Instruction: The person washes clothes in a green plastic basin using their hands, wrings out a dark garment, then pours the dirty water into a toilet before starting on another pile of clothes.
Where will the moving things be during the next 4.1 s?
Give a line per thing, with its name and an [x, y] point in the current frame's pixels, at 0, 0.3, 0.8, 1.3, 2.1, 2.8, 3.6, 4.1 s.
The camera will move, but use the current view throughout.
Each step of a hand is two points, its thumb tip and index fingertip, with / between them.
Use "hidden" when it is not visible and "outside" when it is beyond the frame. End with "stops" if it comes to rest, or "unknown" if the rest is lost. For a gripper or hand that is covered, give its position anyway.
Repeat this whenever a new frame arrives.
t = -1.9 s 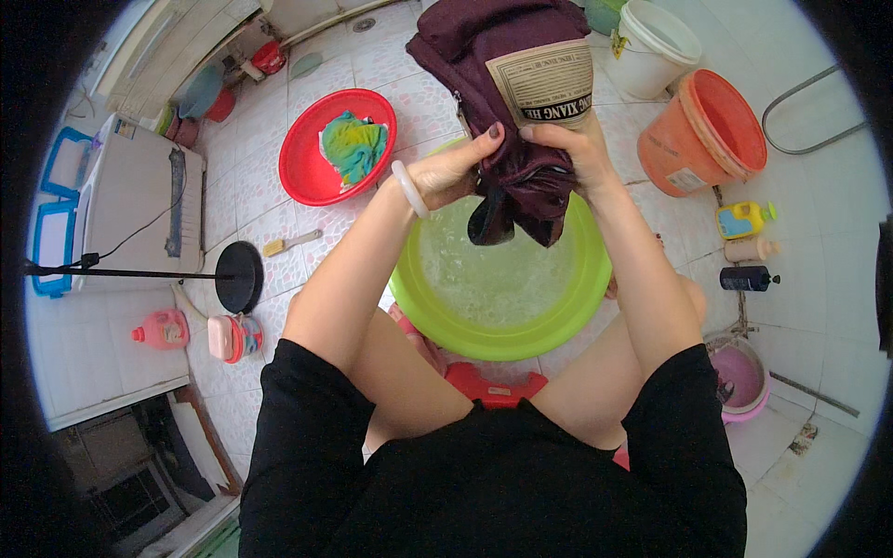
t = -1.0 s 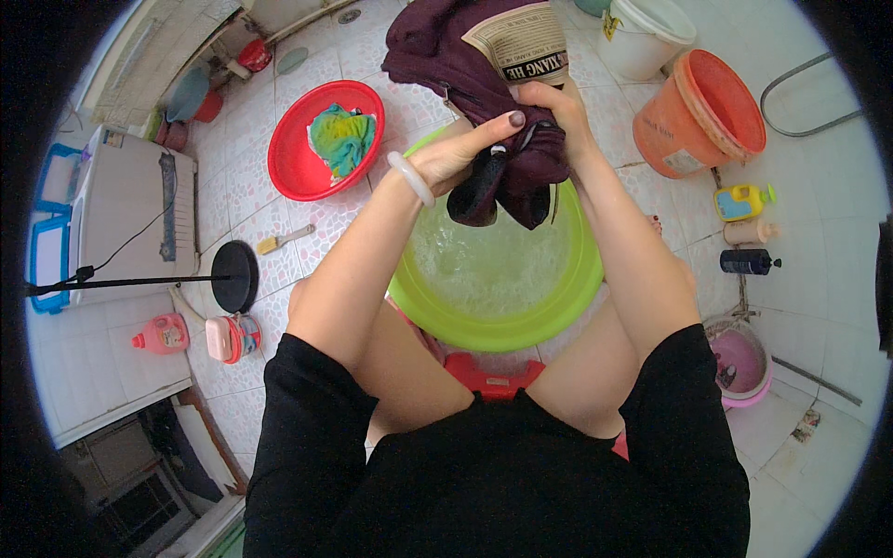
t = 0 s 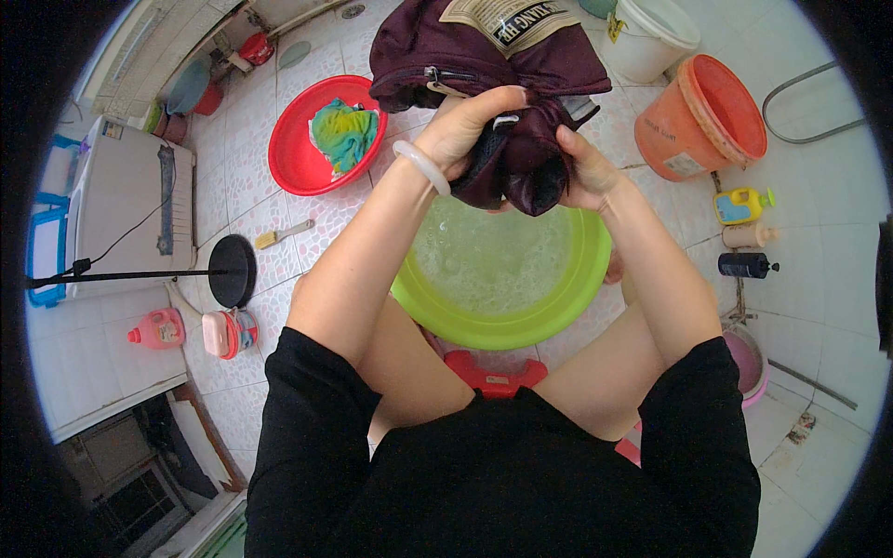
dark maroon backpack with beige label: [491, 77] [480, 68] [475, 65] [491, 72] [484, 78] [458, 46] [419, 83] [424, 94]
left hand: [525, 94]/[534, 100] [529, 92]/[527, 78] [558, 108]/[537, 81] [588, 115]/[558, 78] [560, 114]/[538, 92] [505, 80]/[494, 63] [442, 111]/[429, 95] [427, 145]/[405, 123]
right hand: [561, 122]/[501, 130] [571, 106]/[494, 118] [563, 88]/[500, 92] unknown

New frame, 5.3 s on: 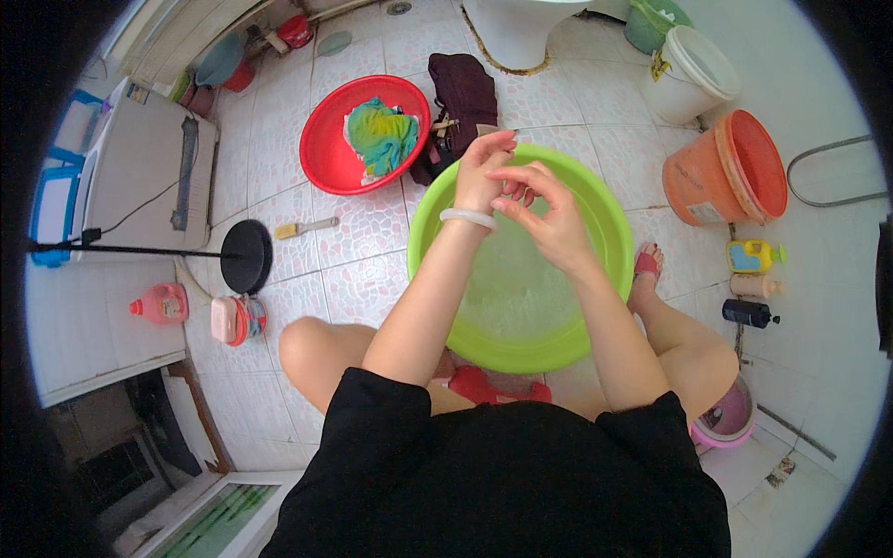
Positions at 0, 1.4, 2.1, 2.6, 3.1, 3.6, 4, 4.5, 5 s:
scrub brush with yellow bristles: [306, 227] [306, 227] [306, 227] [306, 227] [306, 227] [306, 227] [306, 227] [306, 231] [298, 190]
left hand: [504, 153]/[506, 136] [467, 269]/[468, 261] [428, 254]/[430, 237] [391, 268]/[406, 250] [408, 263]/[418, 249] [431, 257]/[405, 229] [353, 237]/[353, 240] [336, 229]/[342, 227] [351, 213]/[356, 211]
right hand: [497, 203]/[497, 181] [526, 294]/[527, 286] [554, 312]/[562, 301] [445, 304]/[451, 299] [434, 178]/[475, 191] [532, 249]/[537, 239] [503, 271]/[501, 258] [457, 252]/[451, 241] [469, 239]/[462, 229]

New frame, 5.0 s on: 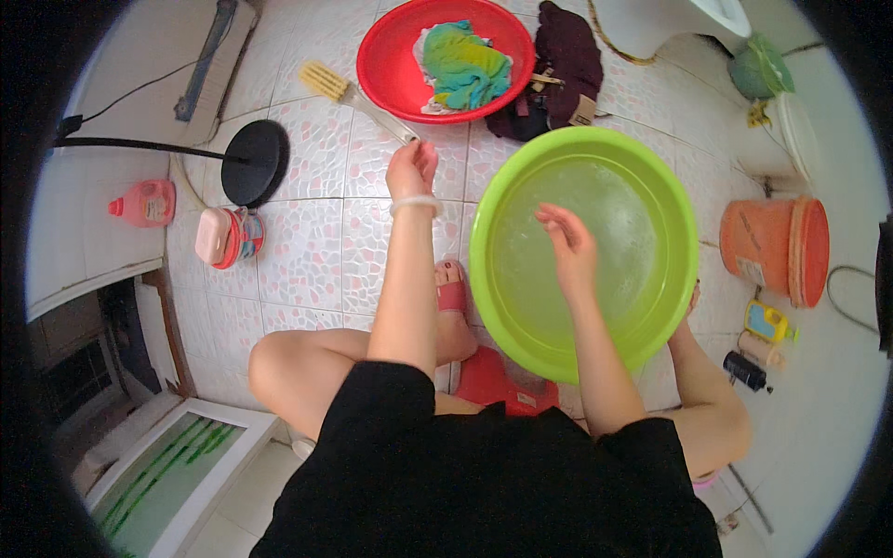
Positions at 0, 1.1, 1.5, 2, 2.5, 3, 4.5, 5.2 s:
scrub brush with yellow bristles: [357, 100] hidden hidden [600, 249] [635, 272] [633, 276] [638, 292] [641, 255]
left hand: [408, 145]/[414, 145] [512, 276]/[504, 261] [506, 276]/[504, 261] [517, 274]/[515, 253] [565, 248]/[556, 208] [580, 298]/[584, 277] [556, 236]/[557, 247] [544, 230]/[564, 226]
right hand: [549, 222]/[542, 207] [576, 271]/[581, 258] [566, 277]/[575, 258] [590, 273]/[594, 252] [613, 288]/[617, 271] [611, 299]/[611, 291] [624, 304]/[624, 284] [633, 262]/[638, 240]

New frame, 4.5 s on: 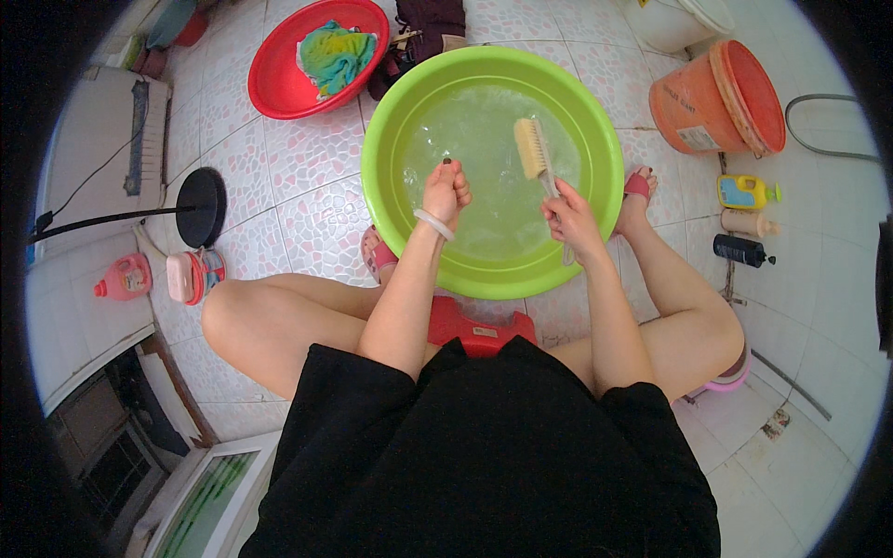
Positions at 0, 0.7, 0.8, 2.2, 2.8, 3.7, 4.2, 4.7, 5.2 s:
green plastic basin with pink underside: [491, 173] [491, 173] [491, 173] [491, 173] [491, 173] [491, 173] [490, 168] [491, 182] [487, 193]
scrub brush with yellow bristles: [541, 174] [537, 143] [529, 144] [421, 135] [328, 209] [274, 194] stops
left hand: [454, 161]/[458, 171] [440, 159]/[465, 151] [444, 163]/[463, 156] [431, 168]/[445, 162] [329, 209]/[334, 205] [468, 186]/[454, 144] [391, 149]/[372, 124] [379, 170]/[364, 180] [372, 185]/[358, 199]
right hand: [549, 201]/[544, 183] [547, 159]/[545, 137] [541, 162]/[544, 139] [436, 147]/[434, 150] [360, 211]/[356, 192] [465, 173]/[463, 158] [610, 147]/[613, 142] [609, 163]/[613, 180] [605, 176]/[610, 194]

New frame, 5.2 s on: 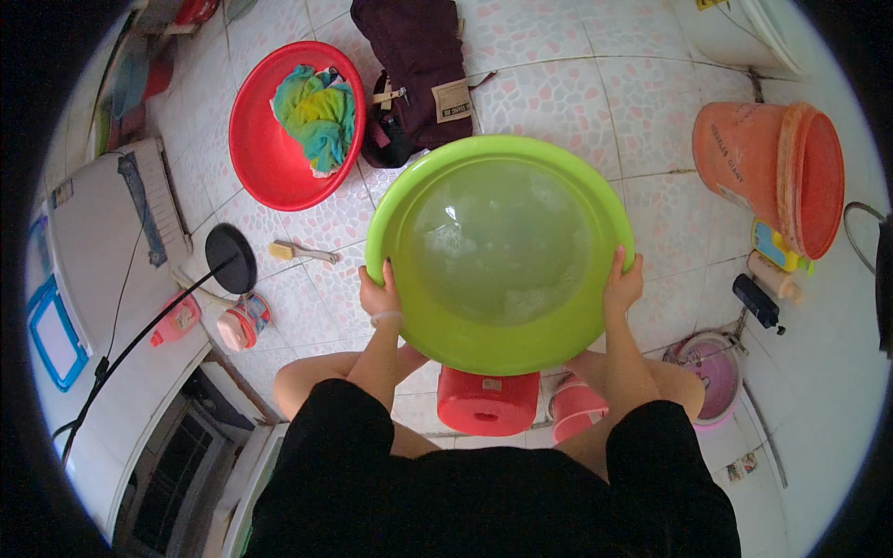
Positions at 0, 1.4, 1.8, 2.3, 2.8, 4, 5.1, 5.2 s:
green plastic basin with pink underside: [500, 252] [621, 311] [681, 83] outside outside outside outside outside
left hand: [386, 262]/[376, 270] [290, 361]/[261, 330] [190, 145]/[165, 120] outside/[214, 4] outside outside unknown

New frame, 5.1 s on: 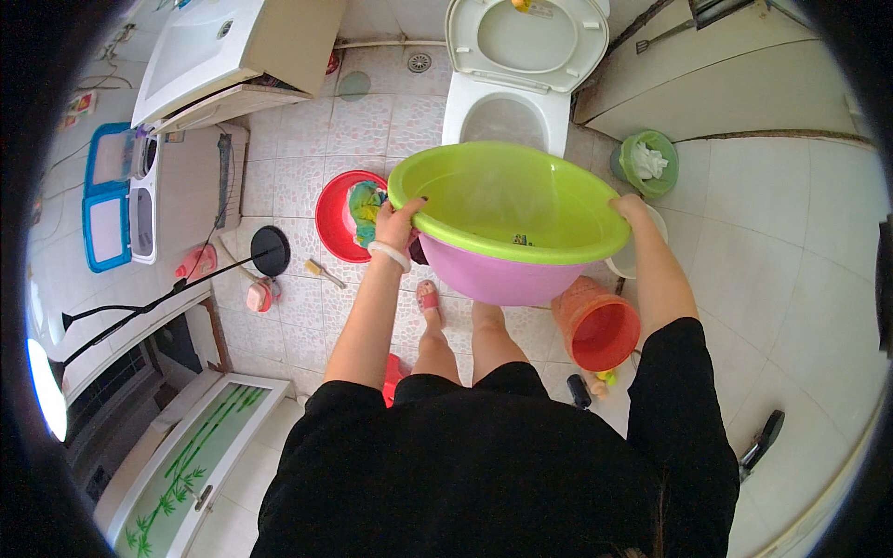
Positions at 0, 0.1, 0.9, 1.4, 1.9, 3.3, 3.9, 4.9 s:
green plastic basin with pink underside: [508, 218] [503, 221] [467, 196] [494, 227] [525, 224] [540, 141] [546, 162] [512, 198]
left hand: [422, 199]/[422, 196] [421, 207]/[414, 198] [359, 266]/[337, 227] [380, 250]/[382, 227] [419, 211]/[420, 212] [550, 243]/[550, 207] [547, 259]/[538, 223] [460, 237]/[466, 242]
right hand: [605, 202]/[615, 207] [600, 210]/[608, 215] [600, 243]/[605, 245] [612, 246]/[617, 249] [630, 231]/[627, 231] [546, 129]/[563, 105] [567, 139]/[586, 117] [563, 279]/[566, 276]

